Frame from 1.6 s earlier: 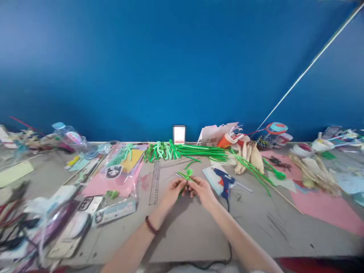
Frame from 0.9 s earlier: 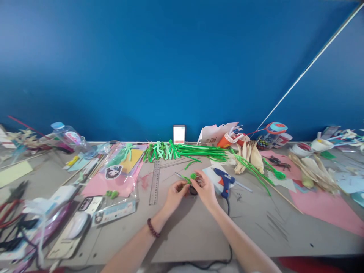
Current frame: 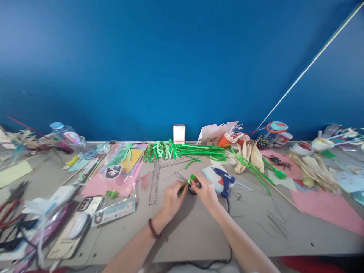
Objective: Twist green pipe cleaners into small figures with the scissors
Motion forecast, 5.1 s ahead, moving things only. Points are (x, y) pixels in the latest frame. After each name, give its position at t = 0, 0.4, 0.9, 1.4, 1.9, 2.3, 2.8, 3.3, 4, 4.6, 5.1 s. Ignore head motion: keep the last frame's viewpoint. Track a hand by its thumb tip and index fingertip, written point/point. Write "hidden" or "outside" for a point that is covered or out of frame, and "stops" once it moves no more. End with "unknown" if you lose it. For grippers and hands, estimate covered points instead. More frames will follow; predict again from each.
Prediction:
right hand: (201, 181)/(198, 174) (201, 181)/(198, 176) (201, 179)/(198, 171) (201, 179)/(198, 172) (202, 181)/(195, 178) (200, 181)/(196, 178) (200, 182)/(197, 178) (201, 179)/(198, 178) (201, 177)/(198, 177) (199, 180)/(198, 183) (197, 184)/(194, 181)

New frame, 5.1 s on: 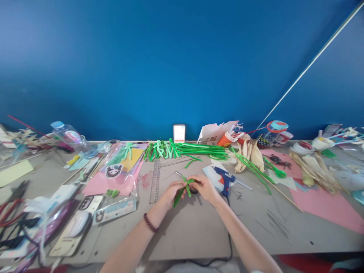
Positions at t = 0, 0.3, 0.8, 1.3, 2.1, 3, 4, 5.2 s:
left hand: (196, 183)/(195, 190) (197, 182)/(194, 191) (198, 184)/(195, 193) (197, 182)/(195, 192) (196, 185)/(196, 191) (197, 181)/(197, 187) (199, 184)/(199, 189) (198, 184)/(199, 183)
right hand: (198, 183)/(194, 180) (201, 177)/(195, 173) (199, 181)/(196, 180) (201, 177)/(196, 176) (198, 184)/(195, 180) (204, 173)/(198, 168) (204, 176)/(197, 175) (203, 174)/(199, 171)

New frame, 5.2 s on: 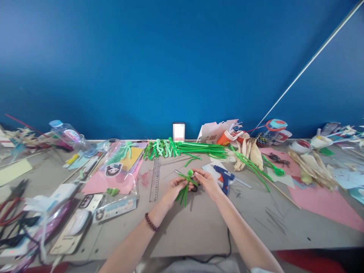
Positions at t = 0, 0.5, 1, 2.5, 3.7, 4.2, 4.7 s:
green pipe cleaner figure: (188, 181) (189, 184) (186, 178) (180, 170) (177, 172) (183, 173) (182, 176)
short green pipe cleaner piece: (192, 159) (192, 159) (192, 159) (190, 162) (182, 175) (188, 177) hidden
left hand: (198, 182)/(198, 181) (200, 185)/(201, 185) (195, 179)/(194, 178) (188, 173)/(189, 179) (187, 173)/(184, 170) (191, 177)/(190, 176) (189, 175)/(191, 177)
right hand: (202, 173)/(199, 170) (201, 175)/(198, 173) (206, 170)/(199, 168) (198, 163)/(193, 161) (190, 175)/(191, 175) (194, 177)/(191, 175) (194, 178)/(190, 177)

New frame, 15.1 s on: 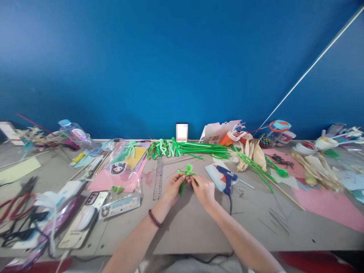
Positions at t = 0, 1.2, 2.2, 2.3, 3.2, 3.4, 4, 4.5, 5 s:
green pipe cleaner figure: (187, 174) (189, 173) (190, 174) (190, 174) (194, 190) (194, 190) (193, 185) (189, 177) (188, 174)
left hand: (194, 176)/(195, 177) (196, 177)/(195, 178) (194, 176)/(195, 177) (194, 176)/(196, 177) (195, 188)/(199, 185) (195, 187)/(199, 185) (194, 185)/(199, 183) (195, 177)/(195, 177) (196, 176)/(195, 176)
right hand: (201, 177)/(198, 178) (196, 177)/(196, 175) (199, 176)/(197, 177) (199, 176)/(198, 178) (205, 189)/(199, 185) (205, 188)/(199, 184) (206, 184)/(199, 181) (201, 177)/(198, 178) (198, 176)/(199, 172)

